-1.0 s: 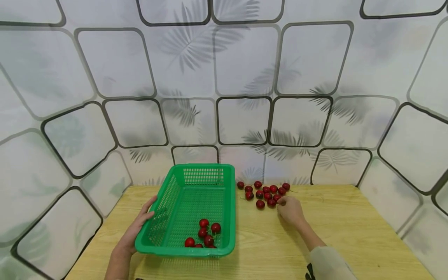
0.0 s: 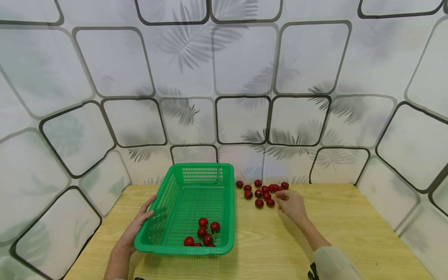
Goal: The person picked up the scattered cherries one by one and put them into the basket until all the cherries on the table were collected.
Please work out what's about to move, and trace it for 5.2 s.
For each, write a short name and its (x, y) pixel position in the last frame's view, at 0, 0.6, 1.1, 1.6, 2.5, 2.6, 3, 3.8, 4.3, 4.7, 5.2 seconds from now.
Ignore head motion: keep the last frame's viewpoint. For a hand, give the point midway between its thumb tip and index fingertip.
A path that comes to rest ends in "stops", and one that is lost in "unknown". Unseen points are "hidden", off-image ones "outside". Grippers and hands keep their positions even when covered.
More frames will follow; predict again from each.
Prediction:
red cherry: (276, 188) (265, 179) (246, 177) (221, 183) (190, 220) (188, 222) (188, 228) (189, 228) (189, 232) stops
right hand: (276, 196) (265, 190) (247, 189) (224, 195) (197, 225) (196, 226) (194, 230) stops

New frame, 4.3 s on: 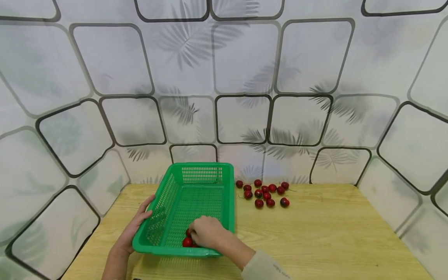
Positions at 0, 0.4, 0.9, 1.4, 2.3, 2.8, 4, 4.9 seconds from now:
red cherry: (248, 194) (248, 194) (248, 194) (248, 194) hidden hidden (246, 193) (257, 192)
right hand: (192, 235) (191, 235) (191, 233) (193, 209) (243, 189) (238, 195) (240, 192) (255, 180)

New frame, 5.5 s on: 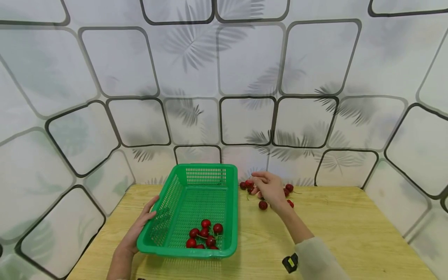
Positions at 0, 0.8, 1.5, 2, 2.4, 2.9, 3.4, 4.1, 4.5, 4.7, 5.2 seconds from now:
red cherry: (249, 184) (219, 198) (208, 219) (201, 223) stops
right hand: (251, 176) (221, 191) (202, 212) (196, 221) (200, 232) (201, 232) (197, 230) (192, 221) (200, 208) (210, 199) (244, 190)

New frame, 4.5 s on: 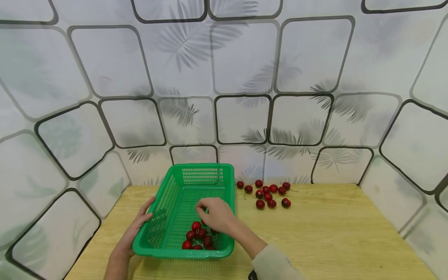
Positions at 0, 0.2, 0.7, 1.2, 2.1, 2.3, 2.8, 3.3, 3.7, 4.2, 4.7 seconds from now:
red cherry: (286, 185) (286, 185) (286, 185) (286, 185) (286, 185) (289, 184) (294, 190) (296, 196) (297, 198) (291, 183) (268, 176)
right hand: (196, 209) (207, 199) (240, 189) (274, 195) (296, 194) (296, 194) (300, 201) (304, 206) (306, 208) (302, 196) (276, 184)

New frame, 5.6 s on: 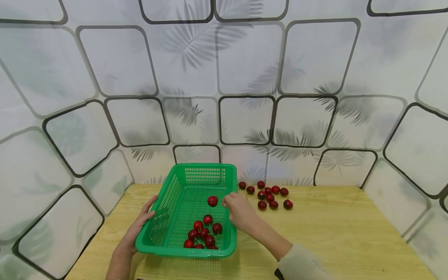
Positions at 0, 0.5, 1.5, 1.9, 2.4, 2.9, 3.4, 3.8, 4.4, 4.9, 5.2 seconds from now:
red cherry: (212, 201) (186, 219) (188, 226) (190, 227) (194, 224) (194, 230) stops
right hand: (225, 206) (203, 226) (202, 230) (202, 231) (206, 229) (203, 233) (205, 233) (200, 231) (195, 220) (192, 217) (200, 204)

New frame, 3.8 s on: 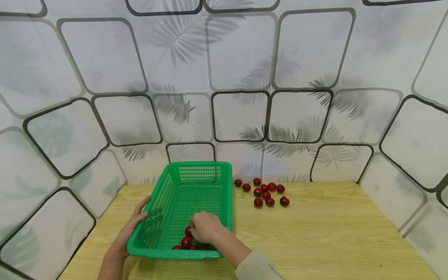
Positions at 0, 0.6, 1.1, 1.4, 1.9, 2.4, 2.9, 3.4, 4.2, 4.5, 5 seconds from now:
red cherry: (284, 201) (284, 201) (284, 201) (284, 201) (284, 201) (284, 201) (284, 201) (284, 201) (285, 201) (284, 199) (268, 192)
right hand: (195, 231) (189, 221) (186, 217) (193, 204) (228, 188) (269, 193) (284, 198) (291, 197) (291, 206) (290, 204) (274, 195)

